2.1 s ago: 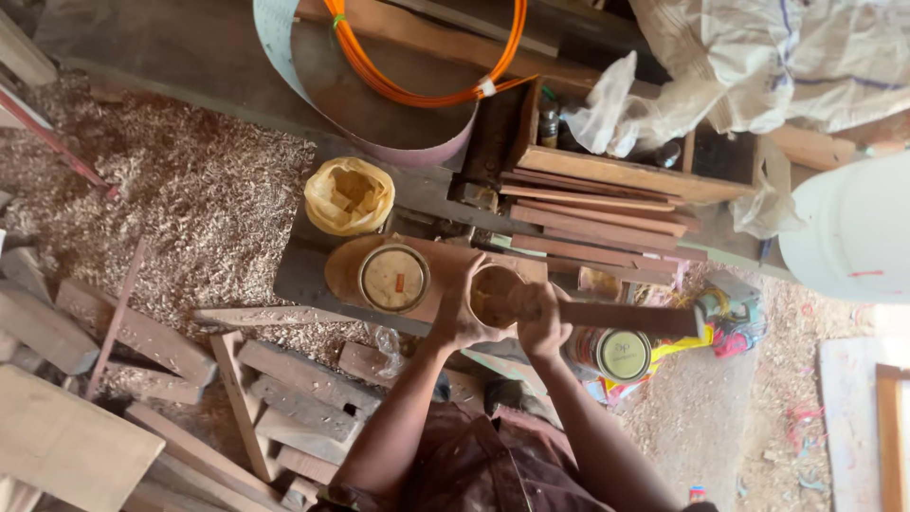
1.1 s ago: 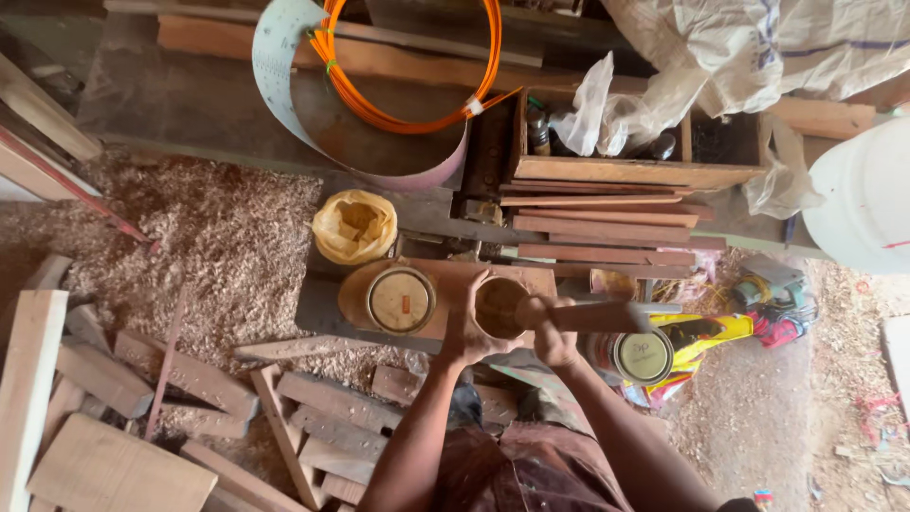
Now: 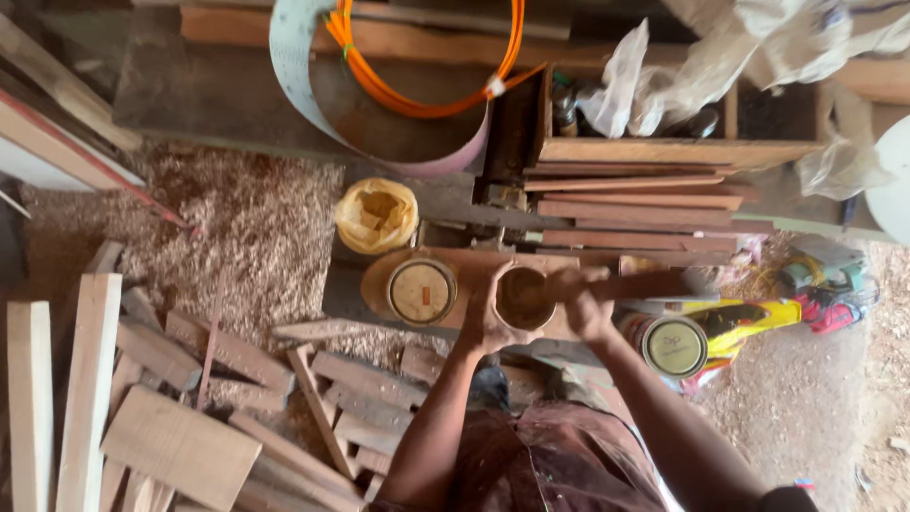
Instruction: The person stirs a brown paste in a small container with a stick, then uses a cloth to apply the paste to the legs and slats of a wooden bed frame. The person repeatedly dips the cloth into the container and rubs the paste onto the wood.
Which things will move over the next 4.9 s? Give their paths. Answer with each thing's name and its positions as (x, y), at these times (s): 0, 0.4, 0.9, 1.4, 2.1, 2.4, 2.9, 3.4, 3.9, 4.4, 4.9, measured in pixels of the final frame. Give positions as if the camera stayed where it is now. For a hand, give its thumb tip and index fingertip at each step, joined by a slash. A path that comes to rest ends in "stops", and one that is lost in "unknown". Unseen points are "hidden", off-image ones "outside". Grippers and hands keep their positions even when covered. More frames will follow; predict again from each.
small open container of brown paste: (525, 299) (521, 299) (521, 296) (528, 293) (539, 291) (547, 290) stops
flat wooden stirring stick: (619, 287) (634, 321) (609, 285) (581, 344) (627, 277) (650, 269) (650, 253) (618, 278) (628, 287) (617, 294) (685, 290)
left hand: (541, 329)/(511, 259) (540, 336)/(510, 263) (539, 331)/(508, 257) (541, 331)/(512, 257) (556, 328)/(522, 253) (561, 328)/(529, 253) stops
right hand: (568, 283)/(562, 299) (563, 289)/(562, 312) (555, 295)/(547, 297) (526, 322)/(510, 314) (595, 261)/(589, 283) (582, 265)/(580, 291) (606, 243)/(596, 280) (591, 254)/(579, 279) (565, 264)/(568, 270) (571, 268)/(568, 290) (652, 272)/(624, 268)

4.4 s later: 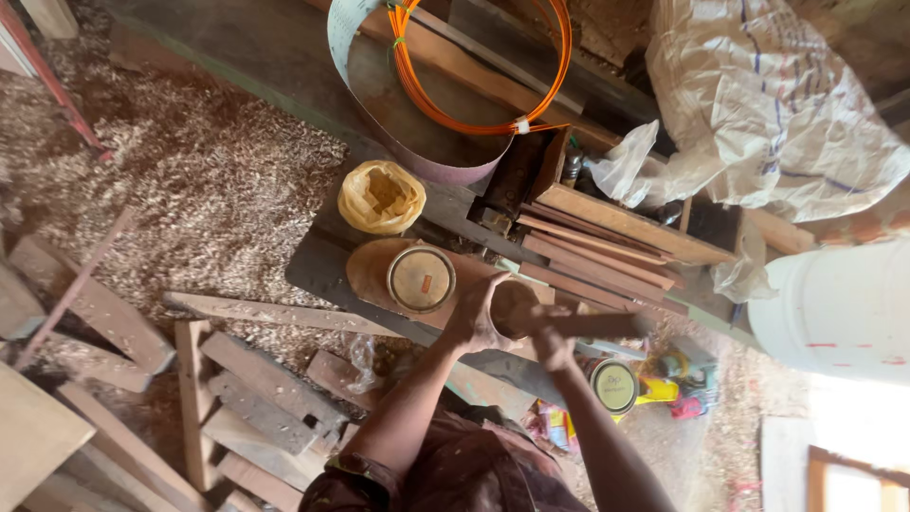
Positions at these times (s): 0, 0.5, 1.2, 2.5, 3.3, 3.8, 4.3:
flat wooden stirring stick: (580, 326) (632, 335) (605, 406) (655, 406) (607, 402) (591, 410) (573, 422)
right hand: (545, 294)/(537, 313) (610, 314)/(582, 308) (580, 408)/(564, 392) (647, 387)/(638, 373) (590, 390)/(591, 372) (578, 407)/(573, 392) (584, 453)/(569, 402)

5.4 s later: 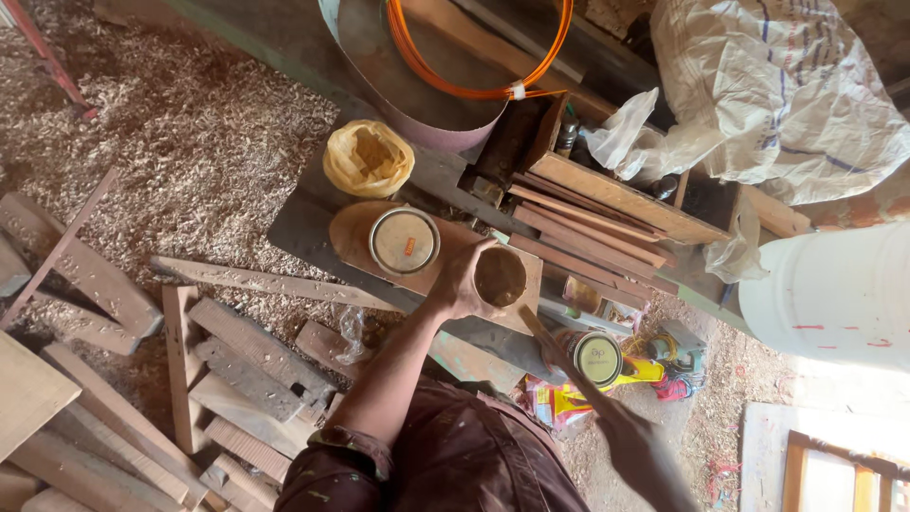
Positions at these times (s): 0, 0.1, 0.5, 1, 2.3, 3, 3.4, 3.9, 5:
small open container of brown paste: (499, 276) (500, 277) (500, 277) (497, 276) (492, 276) (492, 278) (486, 277) (470, 274) (493, 282)
flat wooden stirring stick: (590, 394) (607, 386) (537, 350) (582, 405) (532, 358) (539, 370) (534, 358) (533, 374) (558, 308)
left hand: (502, 313)/(491, 237) (503, 313)/(492, 235) (501, 313)/(492, 236) (501, 313)/(490, 236) (497, 312)/(486, 238) (498, 311)/(487, 238) (492, 313)/(482, 239) (474, 307)/(469, 236) (509, 310)/(482, 242)
right hand: (597, 420)/(590, 380) (620, 414)/(616, 375) (536, 365)/(534, 335) (579, 431)/(575, 403) (540, 365)/(526, 356) (544, 379)/(542, 362) (542, 379)/(533, 370) (534, 391)/(521, 376) (548, 345)/(568, 328)

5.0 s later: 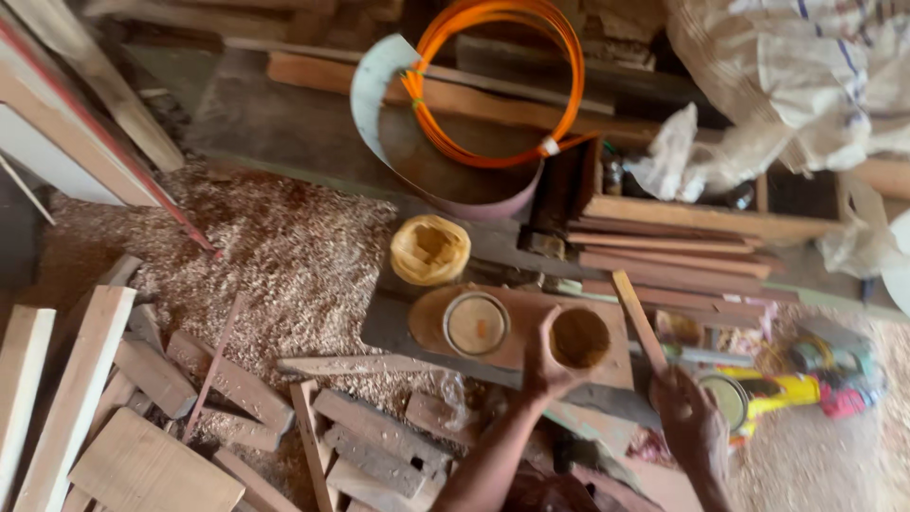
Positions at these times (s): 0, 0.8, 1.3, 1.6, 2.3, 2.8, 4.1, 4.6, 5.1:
small open container of brown paste: (579, 338) (453, 412) (565, 371) (659, 382) (729, 452) (671, 493) outside outside (416, 401)
flat wooden stirring stick: (655, 356) (570, 340) (596, 351) stops
lidded tin can with orange sticker: (475, 323) (475, 323) (475, 323) (475, 323) (475, 323) (475, 323) (586, 341) (585, 332) (585, 332)
left hand: (603, 363)/(557, 300) (477, 438)/(436, 374) (568, 407)/(559, 336) (666, 420)/(657, 345) (753, 496)/(720, 404) outside/(654, 464) outside outside (449, 412)/(387, 381)
right hand: (658, 391)/(677, 368) (571, 389)/(575, 382) (619, 468)/(621, 456) (688, 503)/(686, 486) outside/(745, 504) (720, 488)/(717, 469) (576, 308)/(566, 290) (486, 309)/(485, 271) (490, 324)/(491, 275)

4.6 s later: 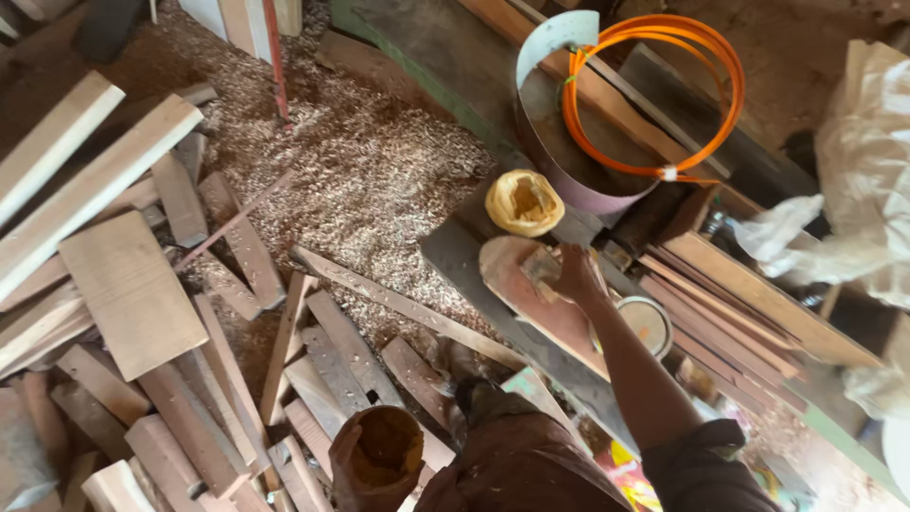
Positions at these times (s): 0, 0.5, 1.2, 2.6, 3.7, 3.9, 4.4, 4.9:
small open container of brown paste: (384, 447) (446, 313) (435, 276) (659, 495) outside outside outside outside
small stained square applicator: (542, 267) (534, 275) (604, 279) outside outside outside outside outside
left hand: (422, 459)/(354, 429) (467, 338)/(432, 282) (446, 314)/(425, 241) outside/(707, 465) outside outside outside outside
right hand: (534, 275)/(550, 243) (523, 293)/(546, 252) (612, 285)/(629, 285) outside outside outside outside outside

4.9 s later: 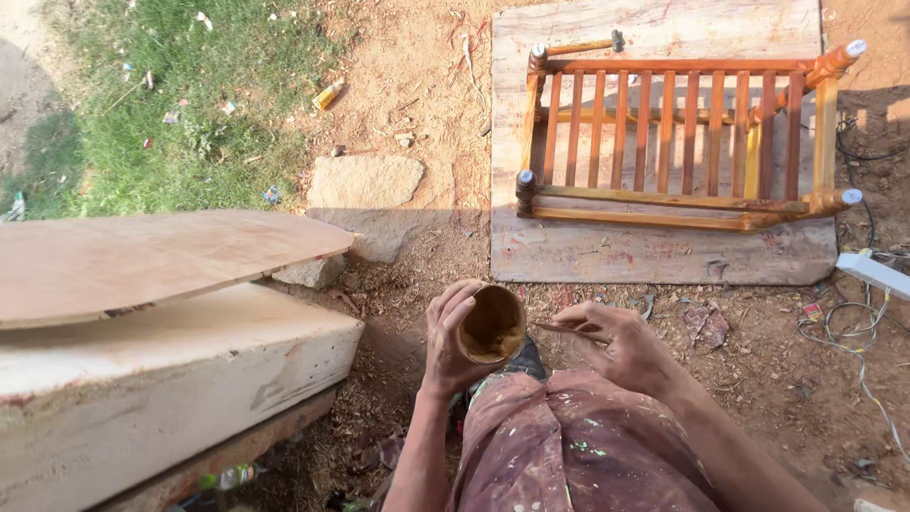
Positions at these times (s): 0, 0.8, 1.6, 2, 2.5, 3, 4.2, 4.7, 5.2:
small open container of brown paste: (489, 323) (443, 155) (434, 100) (427, 82) (431, 82) (418, 55) (410, 42) (400, 76) (370, 109)
small stained square applicator: (557, 326) (482, 182) (438, 123) (441, 100) (454, 110) (429, 82) (459, 103) (450, 99) (471, 175)
left hand: (514, 354)/(472, 303) (464, 186)/(467, 116) (426, 137)/(445, 54) (413, 117)/(432, 32) (419, 111)/(432, 30) (416, 101)/outside (423, 84)/(426, 5) (406, 107)/(389, 26) (362, 146)/(376, 67)
right hand: (573, 344)/(563, 323) (475, 179)/(476, 176) (452, 129)/(446, 116) (447, 107)/(447, 96) (464, 123)/(453, 104) (437, 95)/(434, 78) (449, 101)/(455, 108) (456, 97)/(454, 96) (477, 178)/(475, 177)

